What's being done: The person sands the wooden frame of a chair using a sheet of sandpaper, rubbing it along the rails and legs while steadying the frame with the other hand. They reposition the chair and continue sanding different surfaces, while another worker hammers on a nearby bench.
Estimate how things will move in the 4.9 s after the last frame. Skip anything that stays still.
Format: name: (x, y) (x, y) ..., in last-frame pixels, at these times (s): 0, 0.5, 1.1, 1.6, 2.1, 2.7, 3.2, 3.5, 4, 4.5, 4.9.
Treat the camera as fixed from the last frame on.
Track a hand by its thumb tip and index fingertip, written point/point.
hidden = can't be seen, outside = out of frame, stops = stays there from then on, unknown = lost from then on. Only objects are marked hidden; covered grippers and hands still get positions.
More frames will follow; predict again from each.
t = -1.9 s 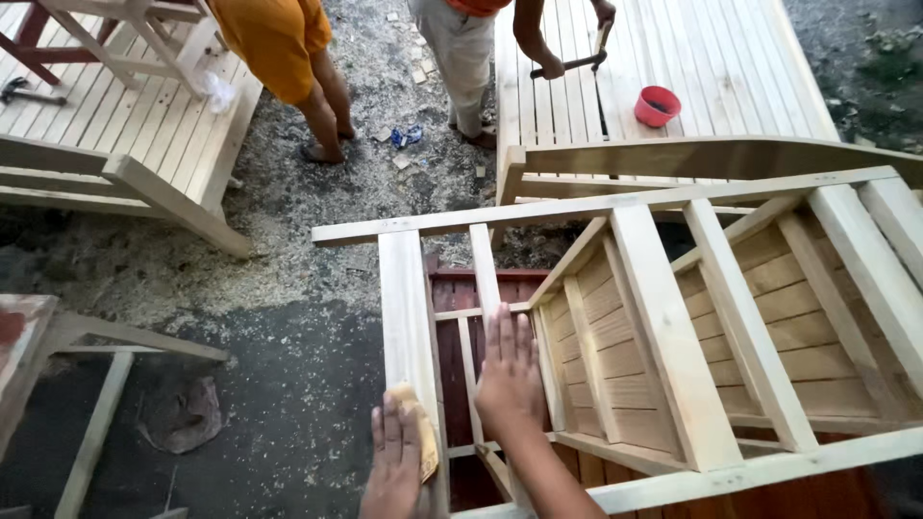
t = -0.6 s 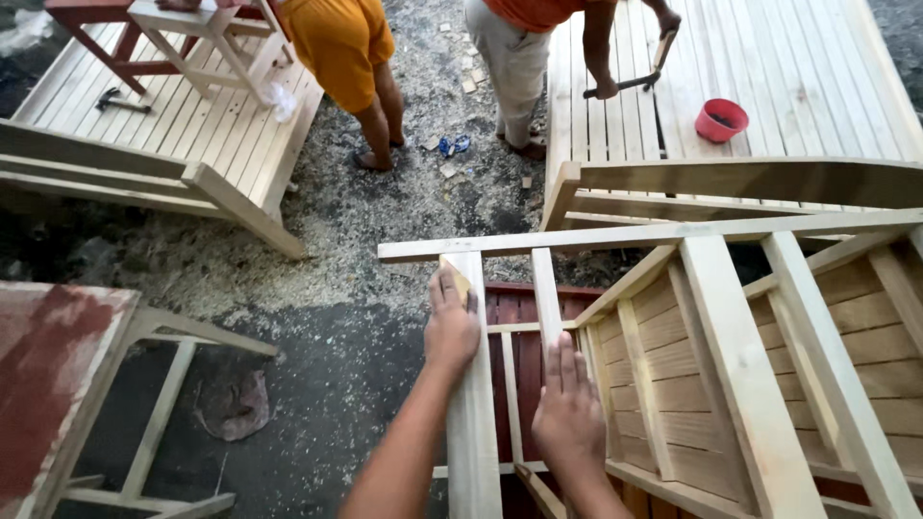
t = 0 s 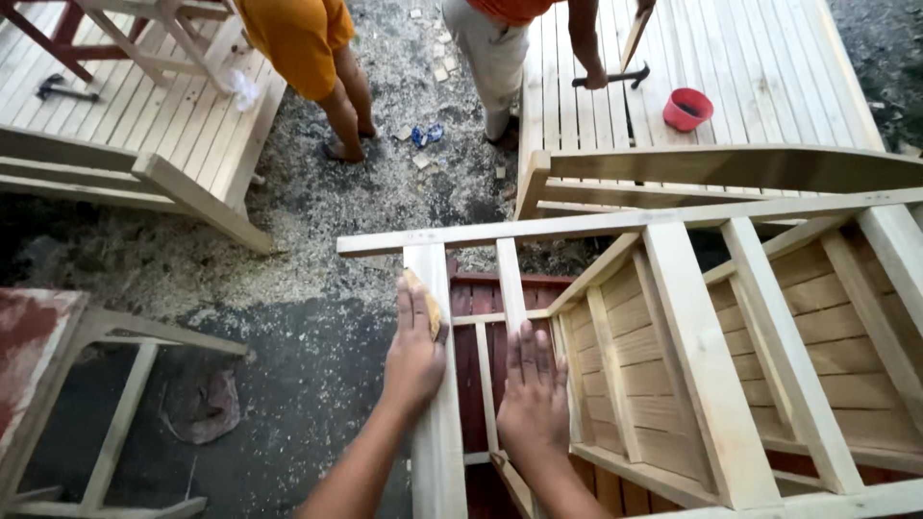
yellow sandpaper sheet: (423, 303) (429, 287) (435, 350) (440, 297) (442, 333) (431, 367) (429, 401) (414, 295) (427, 384) (390, 285) (386, 269)
left hand: (441, 312)/(413, 276) (447, 299)/(416, 263) (453, 360)/(422, 320) (455, 307)/(426, 268) (459, 349)/(428, 312) (446, 367)/(413, 341) (446, 411)/(415, 379) (451, 311)/(454, 270) (450, 430)/(451, 391) (443, 284)/(435, 253) (438, 267)/(434, 234)
right hand: (514, 384)/(519, 332) (568, 347)/(561, 322) (568, 336)/(567, 310) (557, 345)/(557, 329) (518, 348)/(554, 320) (496, 334)/(543, 303) (493, 344)/(543, 310) (493, 344)/(543, 312) (491, 361)/(538, 327) (486, 355)/(534, 322) (479, 357)/(529, 324)

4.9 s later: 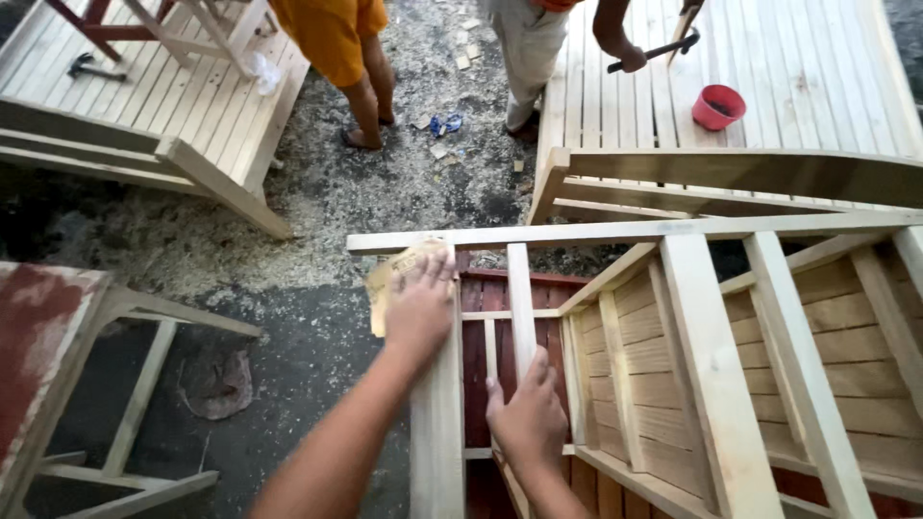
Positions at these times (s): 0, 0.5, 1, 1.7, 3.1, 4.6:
yellow sandpaper sheet: (402, 281) (387, 268) (374, 260) (445, 249) (447, 288) (409, 400)
left hand: (455, 282)/(452, 247) (434, 275)/(438, 241) (425, 270)/(422, 237) (480, 264)/(494, 254) (481, 324)/(465, 287) (446, 436)/(439, 395)
right hand: (495, 380)/(548, 347) (488, 382)/(544, 349) (480, 384)/(537, 352) (507, 382)/(566, 349) (517, 352)/(574, 321) (507, 431)/(540, 388)

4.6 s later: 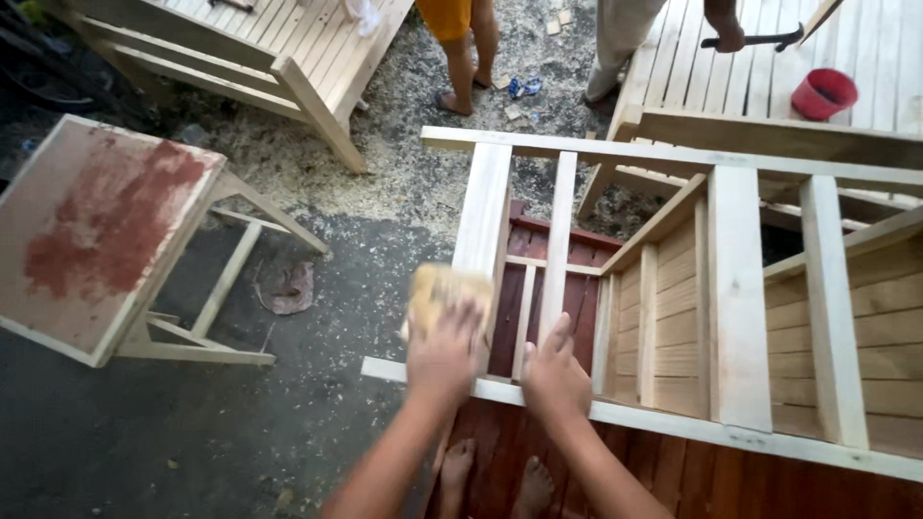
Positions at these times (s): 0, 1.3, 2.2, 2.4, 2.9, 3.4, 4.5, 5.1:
yellow sandpaper sheet: (448, 298) (459, 319) (451, 328) (442, 328) (436, 317) (453, 289) (532, 301) (522, 292)
left hand: (476, 336)/(476, 302) (492, 368)/(498, 336) (475, 379)/(478, 341) (460, 373)/(465, 338) (470, 354)/(467, 319) (472, 324)/(474, 287) (546, 286)/(521, 266) (553, 256)/(518, 243)
right hand: (531, 345)/(571, 315) (544, 341)/(580, 316) (542, 342)/(579, 313) (542, 339)/(577, 309) (542, 341)/(578, 312) (546, 343)/(580, 313) (668, 324)/(682, 283) (649, 353)/(665, 320)

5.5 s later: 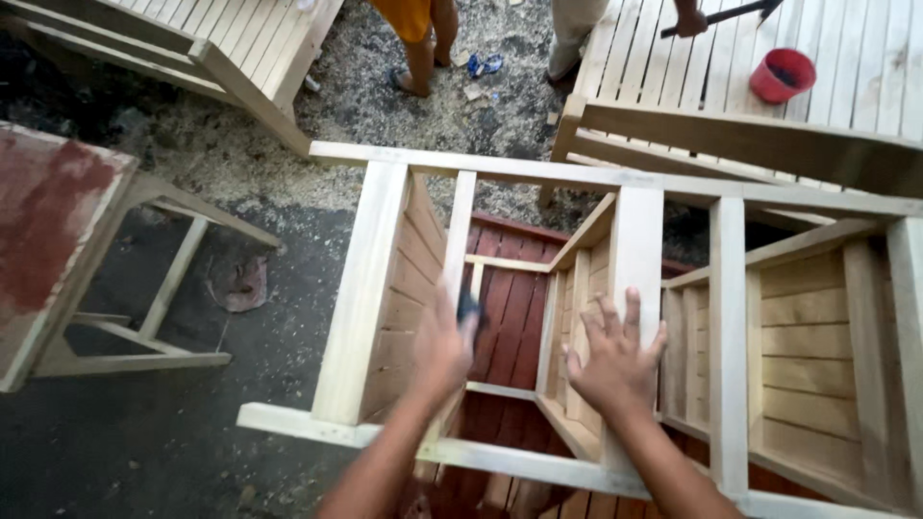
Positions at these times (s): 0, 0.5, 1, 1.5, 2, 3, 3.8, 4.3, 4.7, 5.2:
yellow sandpaper sheet: (461, 313) (425, 260) (466, 321) (488, 244) (482, 253) (474, 359) (478, 310) (474, 336) (472, 340) (471, 331)
left hand: (470, 323)/(438, 289) (419, 309)/(425, 295) (466, 363)/(449, 363) (496, 301)/(489, 301) (495, 310)/(499, 300) (467, 388)/(465, 389) (469, 357)/(489, 366) (470, 384)/(466, 381) (473, 393)/(465, 385) (458, 387)/(464, 390)
right hand: (571, 352)/(589, 316) (574, 346)/(587, 318) (596, 343)/(604, 313) (590, 382)/(611, 358) (594, 383)/(612, 359) (596, 389)/(601, 368) (598, 388)/(602, 371) (599, 386)/(601, 370) (595, 384)/(599, 364) (591, 388)/(590, 373)

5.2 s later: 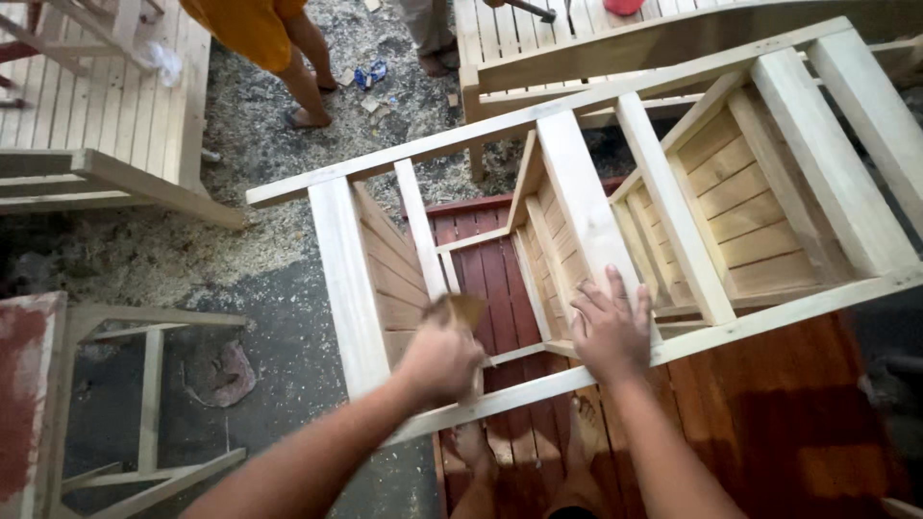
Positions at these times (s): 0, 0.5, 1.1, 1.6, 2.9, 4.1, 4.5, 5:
yellow sandpaper sheet: (456, 314) (454, 333) (476, 363) (412, 164) (516, 202) (653, 298) (644, 47) (762, 211)
left hand: (466, 368)/(472, 368) (477, 384)/(463, 383) (477, 385)/(484, 350) (441, 181)/(432, 164) (549, 237)/(537, 221) (697, 333)/(687, 291) (668, 68)/(653, 40) (797, 247)/(818, 222)
right hand: (578, 316)/(572, 304) (575, 316)/(572, 309) (594, 315)/(591, 276) (593, 314)/(605, 264) (622, 241)/(630, 225) (780, 240)/(807, 189) (785, 230)/(830, 196) (824, 232)/(856, 202)

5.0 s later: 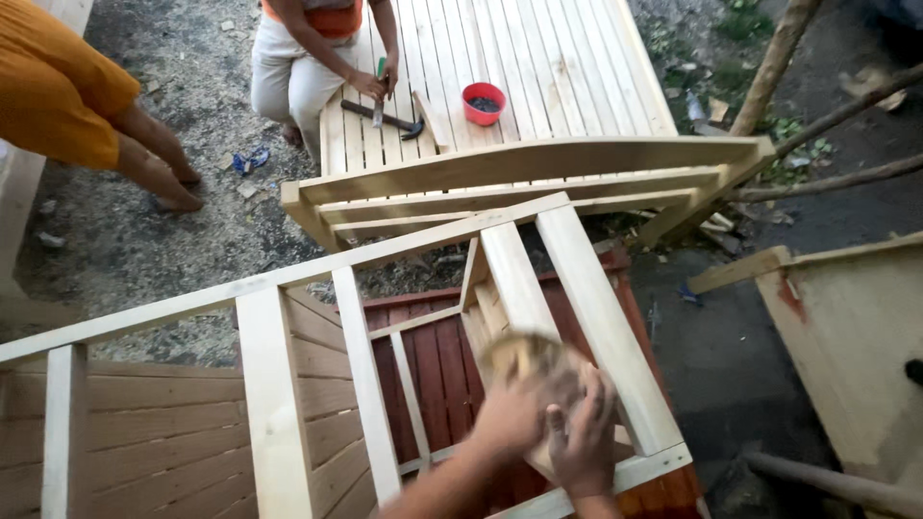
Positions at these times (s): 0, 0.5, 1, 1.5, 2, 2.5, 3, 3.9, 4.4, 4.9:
yellow sandpaper sheet: (525, 366) (529, 395) (520, 313) (495, 247) (623, 350) (618, 378) (567, 423) (393, 491) outside outside
left hand: (552, 408)/(573, 381) (568, 454)/(583, 408) (539, 354)/(551, 320) (527, 258)/(522, 233) (655, 416)/(674, 388) (624, 445)/(637, 415) (568, 497)/(592, 459) outside/(418, 503) outside outside
right hand: (553, 406)/(593, 368) (566, 407)/(600, 371) (567, 406)/(596, 368) (653, 405)/(667, 387) (672, 424)/(694, 401) (667, 427)/(687, 395) (668, 401)/(677, 374) (556, 433)/(599, 397) (424, 485)/(469, 447) (462, 491)/(466, 457)

